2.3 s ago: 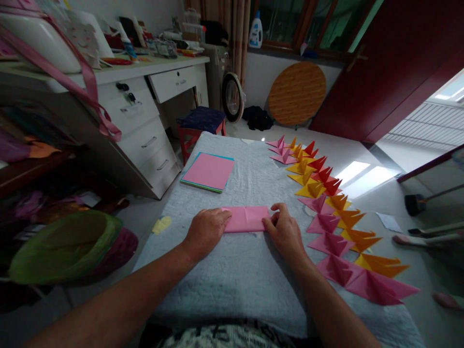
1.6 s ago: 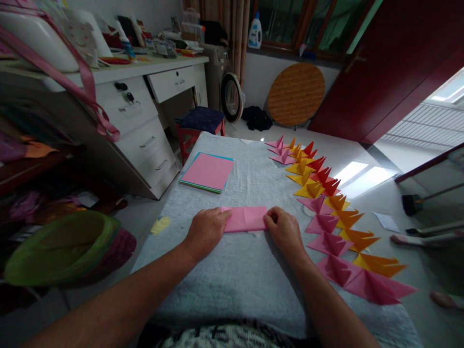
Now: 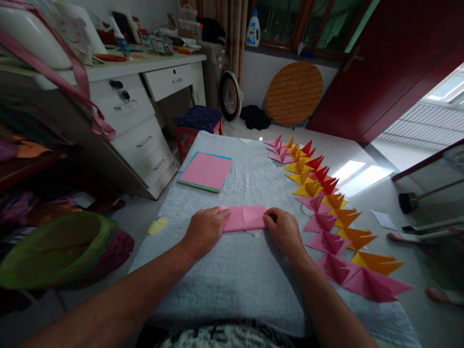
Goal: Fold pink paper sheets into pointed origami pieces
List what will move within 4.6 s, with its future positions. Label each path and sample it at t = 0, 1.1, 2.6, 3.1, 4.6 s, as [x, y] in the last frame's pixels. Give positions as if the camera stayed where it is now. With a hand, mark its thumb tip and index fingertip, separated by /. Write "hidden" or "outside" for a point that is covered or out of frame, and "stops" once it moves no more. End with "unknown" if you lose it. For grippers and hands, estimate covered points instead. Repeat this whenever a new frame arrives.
left hand: [223, 219]/[228, 216] [224, 220]/[229, 216] [222, 213]/[224, 207] [222, 210]/[222, 208] [219, 206]/[221, 209]
right hand: [268, 217]/[263, 219] [239, 237]/[241, 216] [239, 226]/[236, 215] [237, 226]/[234, 223] [232, 232]/[232, 218]

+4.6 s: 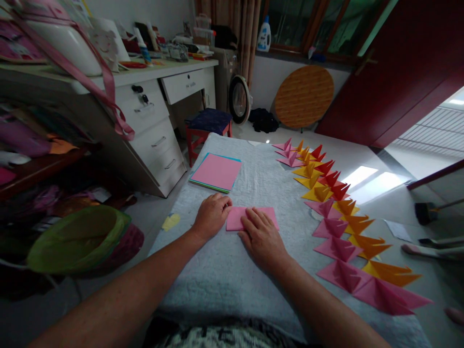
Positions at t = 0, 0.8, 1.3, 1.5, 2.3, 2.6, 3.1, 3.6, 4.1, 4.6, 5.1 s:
pink paper sheet: [251, 218] [252, 218] [251, 218] [251, 219] [252, 217] [252, 219] [251, 219] [251, 219] [254, 219] [253, 218] [261, 203]
left hand: [229, 206]/[230, 209] [236, 239]/[247, 224] [245, 259]/[248, 229] [246, 263]/[250, 232] [240, 257]/[241, 232] [233, 257]/[233, 235] [231, 255]/[230, 236] [230, 233]/[230, 217] [244, 230]/[243, 204] [247, 231]/[244, 198] [248, 224]/[248, 215]
right hand: [241, 232]/[241, 219] [241, 237]/[242, 215] [246, 238]/[253, 211] [253, 233]/[260, 209] [243, 259]/[246, 229] [244, 262]/[245, 231] [269, 256]/[271, 230] [276, 233]/[279, 218] [272, 216]/[274, 202] [274, 215]/[271, 214] [284, 211]/[287, 212]

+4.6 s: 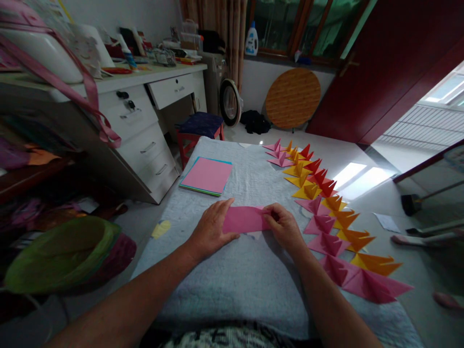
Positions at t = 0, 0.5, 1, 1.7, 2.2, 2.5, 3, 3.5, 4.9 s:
pink paper sheet: [245, 219] [251, 204] [248, 204] [238, 205] [245, 214] [247, 220] [248, 221] [243, 215] [240, 210]
left hand: [239, 234]/[234, 200] [239, 226]/[238, 217] [239, 227]/[238, 214] [224, 216]/[231, 220] [231, 222]/[236, 222] [237, 229]/[240, 232] [241, 232]/[242, 234] [243, 239]/[246, 236] [236, 222]/[232, 228]
right hand: [265, 216]/[262, 215] [273, 211]/[276, 211] [277, 208]/[283, 208] [266, 220]/[259, 218] [269, 218]/[261, 223] [267, 218]/[259, 222] [261, 220]/[259, 220] [264, 223]/[257, 222] [260, 228]/[256, 231]

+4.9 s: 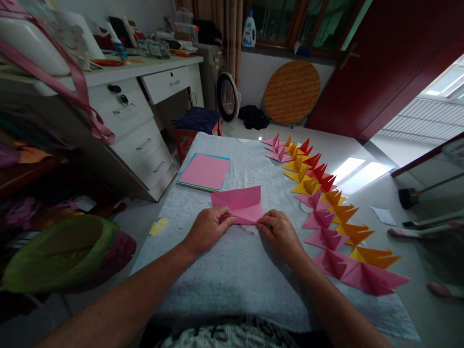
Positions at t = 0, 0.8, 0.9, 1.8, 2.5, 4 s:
left hand: [234, 219]/[230, 224] [227, 208]/[224, 213] [226, 207]/[224, 212] [225, 206]/[224, 210] [223, 205]/[223, 209] [253, 260]/[250, 223]

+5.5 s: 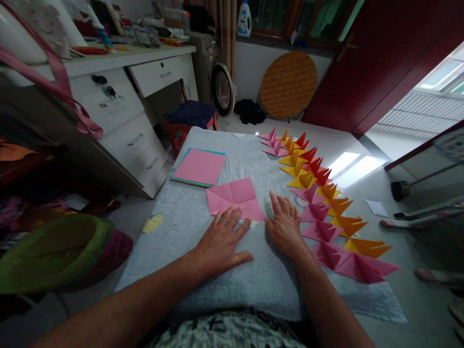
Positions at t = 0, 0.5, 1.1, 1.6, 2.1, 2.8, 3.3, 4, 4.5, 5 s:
pink paper sheet: [233, 199] [234, 199] [233, 199] [233, 199] [234, 200] [232, 198] [238, 202] [237, 203] [241, 209] [238, 205]
right hand: [270, 218]/[270, 193] [260, 222]/[247, 219] [245, 224]/[238, 224] [232, 239]/[233, 220] [257, 237]/[257, 224] [245, 215]/[239, 213] [265, 208]/[258, 209] [261, 220]/[251, 218] [266, 216]/[257, 217] [257, 227]/[249, 224]

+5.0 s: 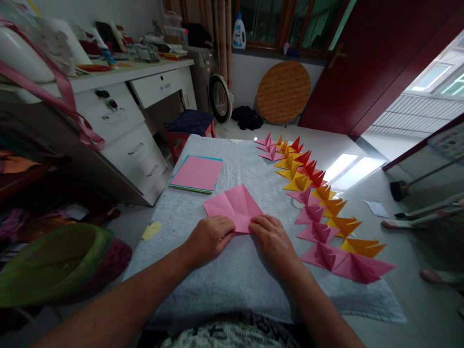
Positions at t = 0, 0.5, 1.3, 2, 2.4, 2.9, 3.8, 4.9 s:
left hand: [233, 232]/[234, 236] [229, 220]/[223, 227] [223, 216]/[219, 222] [222, 214]/[218, 221] [221, 214]/[221, 210] [231, 231]/[237, 222] [244, 254]/[245, 221] [243, 253]/[245, 221]
right hand: [254, 230]/[246, 228] [261, 223]/[257, 224] [264, 219]/[261, 223] [264, 220]/[261, 223] [264, 220]/[261, 223] [265, 220]/[262, 223] [272, 217]/[269, 219] [269, 221]/[258, 207]

